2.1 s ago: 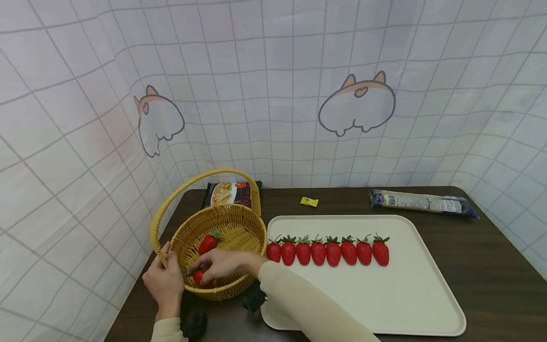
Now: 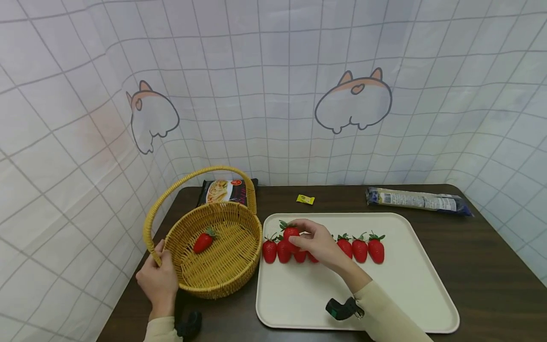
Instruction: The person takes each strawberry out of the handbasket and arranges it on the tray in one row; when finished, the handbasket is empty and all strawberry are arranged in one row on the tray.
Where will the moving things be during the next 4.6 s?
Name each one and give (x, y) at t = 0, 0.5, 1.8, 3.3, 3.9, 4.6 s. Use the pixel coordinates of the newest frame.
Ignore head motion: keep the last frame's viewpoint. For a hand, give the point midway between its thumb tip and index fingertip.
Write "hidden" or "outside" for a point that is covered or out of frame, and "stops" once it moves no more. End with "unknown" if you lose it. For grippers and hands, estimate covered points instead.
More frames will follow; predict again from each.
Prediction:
red strawberry: (291, 237) (322, 240) (400, 238) (394, 249) stops
right hand: (288, 229) (318, 230) (395, 228) (390, 240) (388, 241) (401, 233)

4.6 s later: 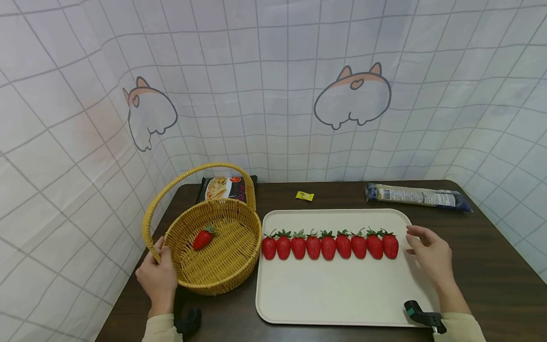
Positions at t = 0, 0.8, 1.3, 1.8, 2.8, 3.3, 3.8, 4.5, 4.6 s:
red strawberry: (203, 239) (203, 239) (203, 239) (203, 239) (202, 240) (201, 241) (190, 255) (188, 266) (188, 267)
right hand: (400, 229) (322, 223) (257, 234) (224, 237) (207, 229) (204, 230) (195, 244) (189, 255) (189, 258)

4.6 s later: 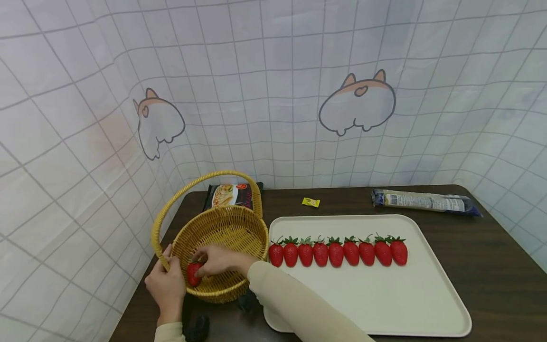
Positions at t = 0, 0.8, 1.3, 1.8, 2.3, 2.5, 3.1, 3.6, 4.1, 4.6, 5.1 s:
red strawberry: (195, 274) (198, 281) (205, 278) (228, 258) (267, 242) (288, 243) (337, 243) (371, 245) (405, 239) (428, 242) (424, 249)
right hand: (196, 264) (195, 278) (201, 270) (223, 250) (263, 234) (283, 234) (332, 234) (365, 236) (401, 230) (421, 233) (416, 237)

